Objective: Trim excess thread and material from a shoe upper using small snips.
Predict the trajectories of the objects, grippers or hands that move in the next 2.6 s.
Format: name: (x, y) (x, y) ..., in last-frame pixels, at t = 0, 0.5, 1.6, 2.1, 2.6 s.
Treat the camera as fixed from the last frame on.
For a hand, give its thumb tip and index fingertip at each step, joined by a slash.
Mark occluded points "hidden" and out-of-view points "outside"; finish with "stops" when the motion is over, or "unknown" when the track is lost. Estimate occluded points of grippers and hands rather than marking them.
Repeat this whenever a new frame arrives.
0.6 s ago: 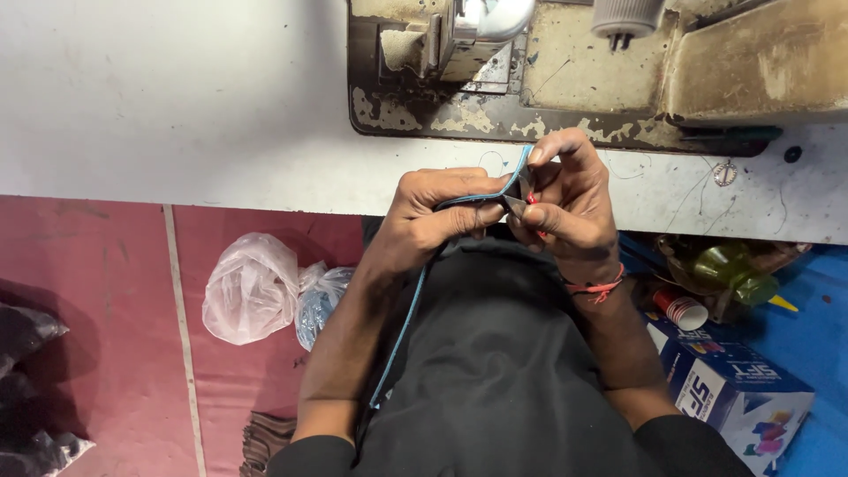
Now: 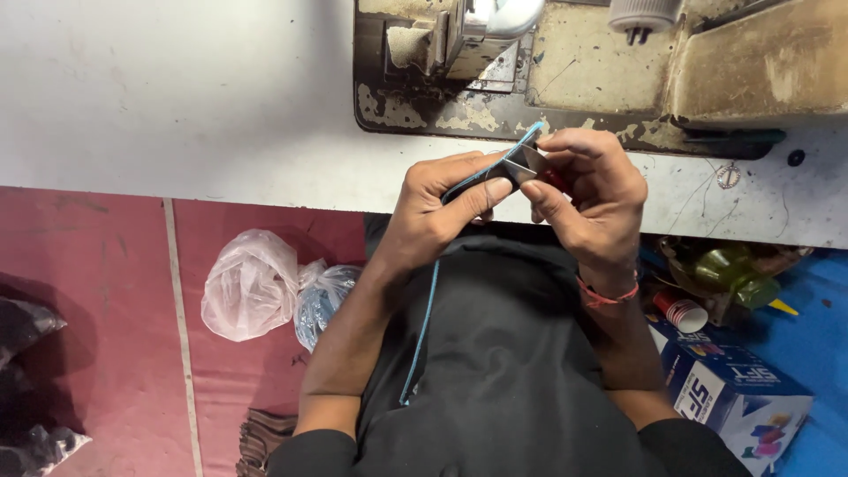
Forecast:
black shoe upper with blue trim: (480, 179) (478, 187) (473, 178) (482, 188) (491, 208)
red-handled thread snips: (549, 174) (557, 178) (548, 175) (547, 184) (542, 214)
left hand: (503, 188)/(523, 163) (505, 184)/(519, 145) (498, 177)/(513, 133) (506, 196)/(524, 153) (503, 225)/(527, 197)
right hand: (527, 183)/(549, 143) (517, 173)/(544, 145) (515, 174)/(533, 144) (525, 187)/(548, 154) (534, 221)/(521, 197)

